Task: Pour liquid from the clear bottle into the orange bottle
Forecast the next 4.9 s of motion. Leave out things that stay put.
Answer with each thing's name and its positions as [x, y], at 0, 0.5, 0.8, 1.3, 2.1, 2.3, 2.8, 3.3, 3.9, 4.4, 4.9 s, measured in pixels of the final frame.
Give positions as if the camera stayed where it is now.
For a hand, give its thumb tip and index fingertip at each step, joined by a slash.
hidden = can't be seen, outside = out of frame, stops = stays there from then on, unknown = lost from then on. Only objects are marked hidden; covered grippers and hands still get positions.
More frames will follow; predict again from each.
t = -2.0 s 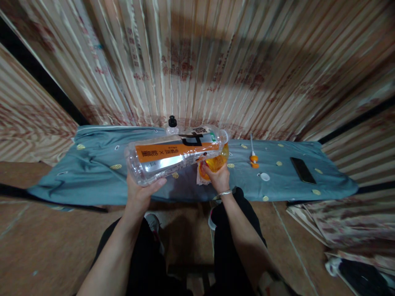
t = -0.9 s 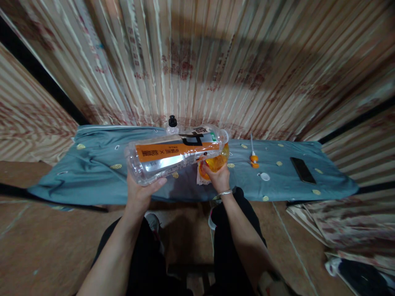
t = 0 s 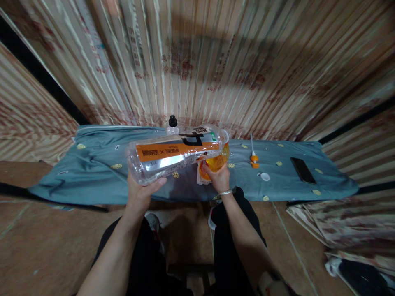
left hand: [165, 176]/[150, 152] [166, 177]/[150, 153] [166, 176]/[151, 154] [167, 176]/[147, 155] [170, 179]/[150, 155] [169, 179]/[151, 157] [169, 178]/[148, 155] [168, 179]/[148, 157] [169, 177]/[150, 153] [167, 177]/[156, 160] [167, 178]/[157, 159]

